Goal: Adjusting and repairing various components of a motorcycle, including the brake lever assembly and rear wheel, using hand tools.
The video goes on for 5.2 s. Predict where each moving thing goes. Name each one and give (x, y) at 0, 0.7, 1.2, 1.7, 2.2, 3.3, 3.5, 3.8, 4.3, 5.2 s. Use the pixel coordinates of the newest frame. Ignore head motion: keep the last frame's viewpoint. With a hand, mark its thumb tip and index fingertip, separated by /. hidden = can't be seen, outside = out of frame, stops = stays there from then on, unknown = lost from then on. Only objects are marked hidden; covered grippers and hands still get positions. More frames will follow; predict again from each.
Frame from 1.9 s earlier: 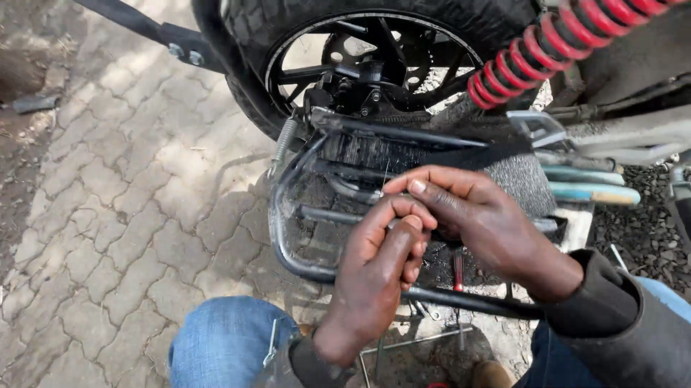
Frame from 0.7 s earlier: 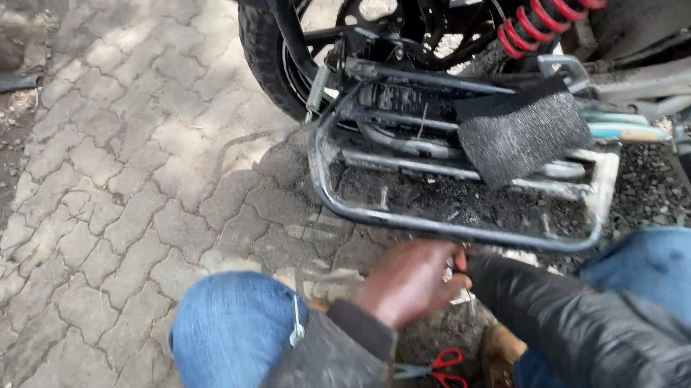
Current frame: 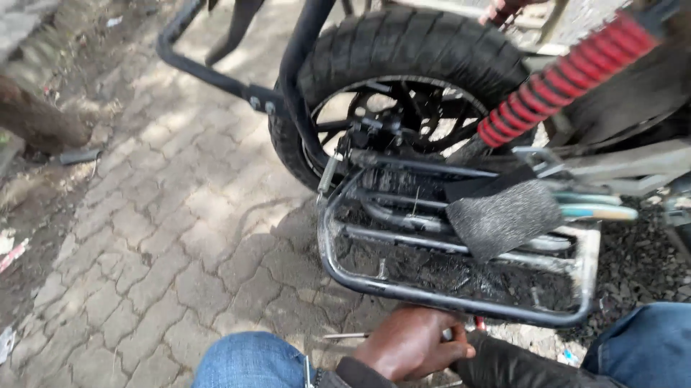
silver wrench: hidden (414, 136) (374, 131) (376, 124) (379, 127) (387, 125) (387, 130) (383, 121) (380, 116) (384, 135)
left hand: (473, 352)/(459, 353) (330, 215)/(324, 214) (352, 148)/(354, 128) (359, 132)/(358, 117) (359, 160)/(356, 128) (360, 156)/(362, 128) (358, 167)/(361, 132) (363, 134)/(362, 122) (364, 146)/(364, 128) (368, 149)/(366, 132)
right hand: outside (435, 134)/(430, 146) (379, 128)/(378, 143) (383, 119)/(379, 133) (386, 121)/(388, 130) (404, 108)/(404, 122) (408, 129)/(406, 146) (402, 113)/(398, 125) (398, 91)/(394, 96) (403, 125)/(421, 144)

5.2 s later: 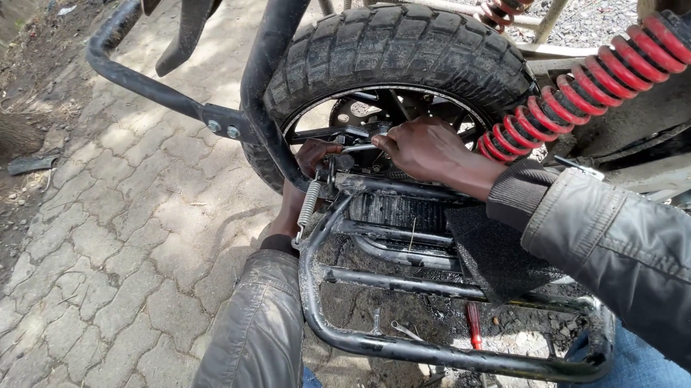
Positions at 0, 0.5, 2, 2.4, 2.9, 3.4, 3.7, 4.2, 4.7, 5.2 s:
silver wrench: (362, 148) (361, 152) (440, 377) (433, 354) stops
left hand: (344, 166)/(342, 146) (334, 165)/(340, 146) (386, 339)/(386, 351) (406, 354)/(412, 357) (406, 360)/(412, 367) outside outside unknown
right hand: (382, 139)/(403, 157) (376, 148)/(402, 172) outside (440, 380)/(453, 380) (416, 357)/(415, 370) outside outside outside unknown

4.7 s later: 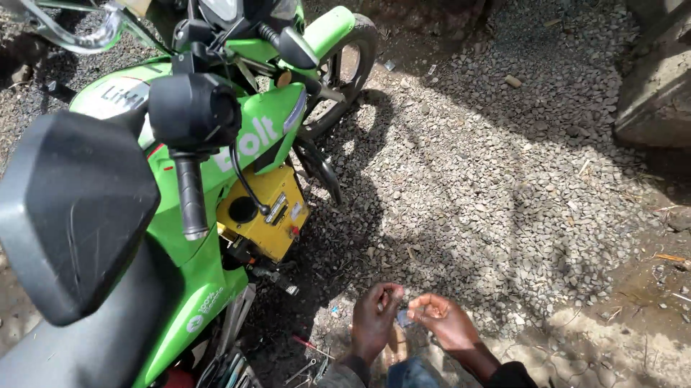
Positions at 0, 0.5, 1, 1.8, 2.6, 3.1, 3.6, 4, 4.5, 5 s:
large red-handled screwdriver with metal end cap: hidden (442, 153) outside outside outside outside outside outside outside outside
left hand: (400, 292)/(399, 289) (459, 144)/(454, 132) outside outside outside outside outside outside outside outside
right hand: (411, 317)/(410, 307) (444, 197)/(447, 201) outside/(420, 4) outside outside outside outside outside outside outside

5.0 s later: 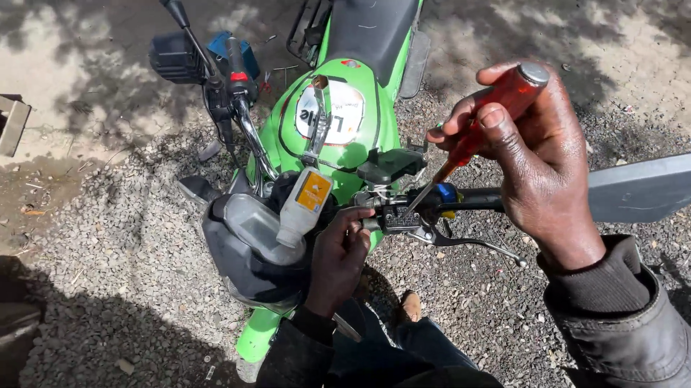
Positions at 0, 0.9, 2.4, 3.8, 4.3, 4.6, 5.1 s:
large red-handled screwdriver with metal end cap: (475, 135) (500, 270) (447, 262) (469, 276) (463, 270) (457, 268) (455, 269)
rectangular brake reservoir cap: (397, 219) (397, 219) (401, 218) (440, 252) (430, 261) (425, 260) (423, 261)
left hand: (367, 233)/(374, 213) (410, 231)/(406, 200) (408, 229)/(405, 199) (398, 235)/(399, 215) (396, 230)/(393, 224) (395, 226)/(385, 227) (388, 234)/(391, 219)
right hand: (492, 111)/(484, 86) (478, 276)/(468, 255) (423, 254)/(422, 225) (448, 252)/(443, 252) (433, 258)/(426, 241) (428, 256)/(425, 244) (425, 255)/(420, 227)

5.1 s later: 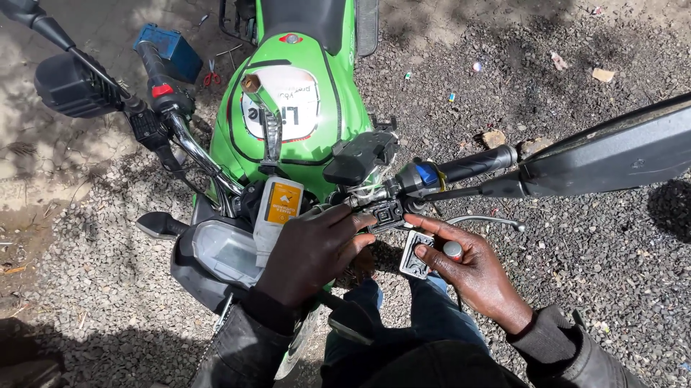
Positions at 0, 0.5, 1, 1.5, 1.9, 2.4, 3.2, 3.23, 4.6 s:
large red-handled screwdriver with metal end cap: (452, 259) (446, 272) (445, 275) (451, 271) (450, 276) (460, 289) (524, 321) (524, 322) (413, 323)
rectangular brake reservoir cap: (417, 254) (415, 259) (415, 260) (413, 246) (409, 241) (424, 246) (475, 285) (476, 285) (368, 279)
black rubber reservoir diaphragm: (383, 213) (383, 213) (387, 212) (385, 216) (380, 231) (417, 249) (472, 287) (473, 287) (364, 284)
left hand: (373, 239)/(372, 221) (365, 236)/(370, 230) (372, 221)/(370, 216) (364, 229)/(360, 229) (362, 241)/(360, 242) (404, 265)/(400, 252) (440, 282)/(448, 282) (440, 283)/(448, 282) (373, 301)/(363, 269)
right hand: (418, 252)/(406, 219) (417, 252)/(405, 209) (417, 253)/(407, 210) (414, 241)/(402, 217) (416, 236)/(411, 215) (440, 235)/(416, 218) (496, 268)/(472, 244) (497, 267)/(471, 244) (383, 293)/(375, 244)

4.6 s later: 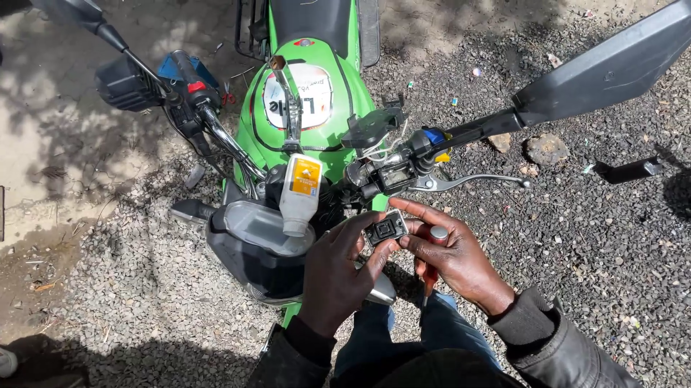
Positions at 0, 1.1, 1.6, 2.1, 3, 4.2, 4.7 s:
large red-handled screwdriver with metal end cap: (432, 266) (434, 263) (440, 262) (448, 256) (428, 243) (587, 151) (591, 162)
rectangular brake reservoir cap: (388, 227) (389, 226) (389, 246) (398, 245) (369, 247) (356, 250) (374, 222)
black rubber reservoir diaphragm: (384, 228) (390, 227) (388, 246) (400, 244) (370, 247) (357, 250) (375, 222)
left hand: (393, 244)/(383, 216) (389, 245)/(368, 229) (371, 236)/(365, 262) (392, 236)/(376, 264) (366, 238)/(366, 238) (353, 241)/(355, 242) (388, 174)/(382, 165)
right hand: (402, 241)/(392, 199) (403, 230)/(394, 207) (399, 243)/(391, 228) (403, 233)/(399, 229) (388, 235)/(384, 235) (483, 188)/(471, 130) (486, 190)/(477, 129)

